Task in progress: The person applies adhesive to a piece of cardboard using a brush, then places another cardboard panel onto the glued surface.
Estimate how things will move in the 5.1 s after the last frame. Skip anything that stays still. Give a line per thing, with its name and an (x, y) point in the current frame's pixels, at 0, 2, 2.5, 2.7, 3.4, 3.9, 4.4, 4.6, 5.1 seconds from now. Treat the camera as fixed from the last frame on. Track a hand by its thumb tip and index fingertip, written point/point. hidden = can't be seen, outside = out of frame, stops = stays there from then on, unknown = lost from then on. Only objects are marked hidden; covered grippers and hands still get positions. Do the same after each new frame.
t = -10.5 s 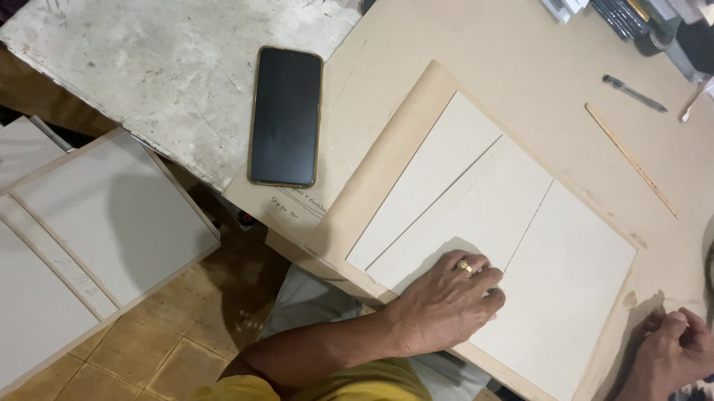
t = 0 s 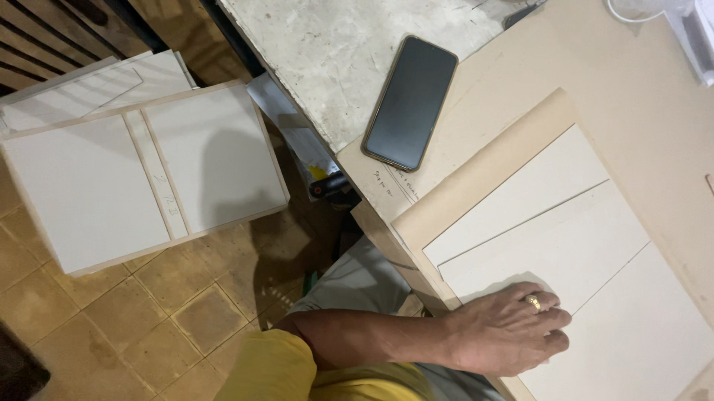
left hand: (543, 347)/(546, 337) (555, 368)/(558, 355) outside outside (549, 364)/(560, 342) (566, 386)/(594, 362) (553, 368)/(586, 345) (541, 362)/(573, 339) (538, 361)/(569, 336)

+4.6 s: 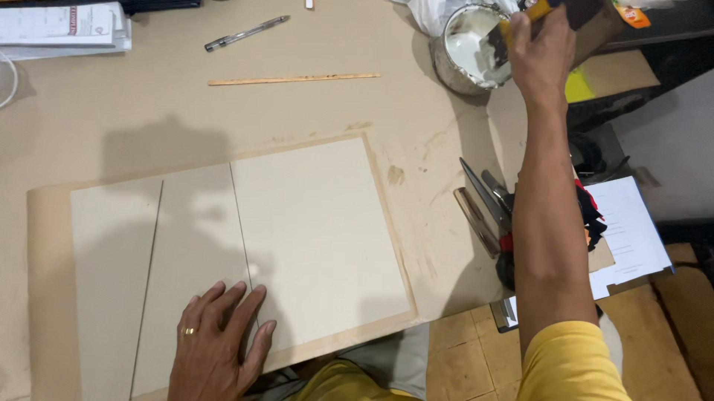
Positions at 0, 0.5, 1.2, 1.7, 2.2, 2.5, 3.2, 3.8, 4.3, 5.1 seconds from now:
yellow and blue handled brush: (532, 16) (529, 18) (541, 3) (532, 17) (552, 18) (543, 45) (341, 262) (239, 159) (219, 139) (273, 233)
left hand: (270, 329)/(260, 293) (271, 329)/(260, 292) (269, 330)/(260, 294) (269, 329)/(260, 294) (267, 329)/(257, 295) (267, 331)/(257, 297) (306, 366)/(292, 320) (260, 348)/(267, 334) (261, 343)/(267, 331) (267, 346)/(275, 329)
right hand: (515, 17)/(530, 25) (519, 15)/(537, 26) (526, 3)/(538, 7) (524, 14)/(525, 20) (546, 9)/(546, 10) (533, 36)/(544, 52) (333, 272)/(337, 246) (259, 172)/(250, 152) (236, 156)/(237, 144) (270, 236)/(281, 237)

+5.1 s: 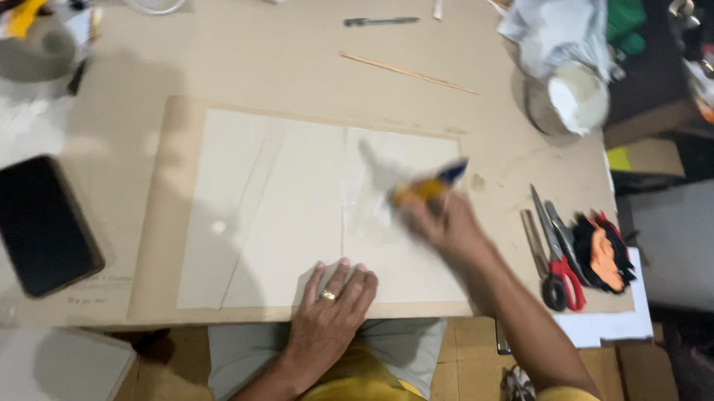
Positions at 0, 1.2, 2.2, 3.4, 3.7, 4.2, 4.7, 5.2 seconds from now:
yellow and blue handled brush: (422, 189) (595, 96) (579, 143) (435, 154) (398, 221) (377, 156) (376, 233) (394, 217)
left hand: (361, 290)/(371, 278) (353, 299)/(381, 271) (350, 289)/(382, 274) (368, 283)/(383, 272) (369, 283)/(381, 271) (360, 282)/(375, 274) (323, 204)/(350, 193) (322, 172)/(347, 173)
right hand: (407, 193)/(404, 199) (578, 99)/(589, 97) (546, 158)/(554, 150) (440, 148)/(434, 174) (409, 228)/(391, 217) (387, 167)/(377, 158) (370, 242)/(366, 235) (393, 238)/(387, 228)

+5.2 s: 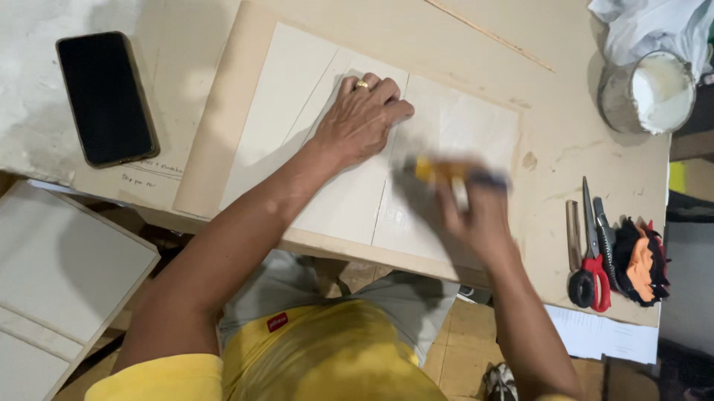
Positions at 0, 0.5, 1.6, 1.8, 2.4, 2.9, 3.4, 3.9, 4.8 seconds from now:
yellow and blue handled brush: (443, 170) (444, 162) (484, 158) (470, 269) (489, 276) (534, 97) (507, 288) (508, 256) (511, 244)
left hand: (374, 112)/(399, 119) (372, 112)/(398, 117) (396, 170)/(400, 119) (394, 172)/(402, 121) (399, 175)/(401, 119) (399, 183)/(405, 119) (395, 184)/(402, 118) stops
right hand: (438, 191)/(432, 180) (436, 179)/(433, 166) (482, 162)/(470, 162) (470, 254)/(462, 251) (482, 261)/(470, 256) (534, 101)/(530, 98) (509, 279)/(499, 279) (502, 259)/(492, 253) (510, 245)/(507, 237)

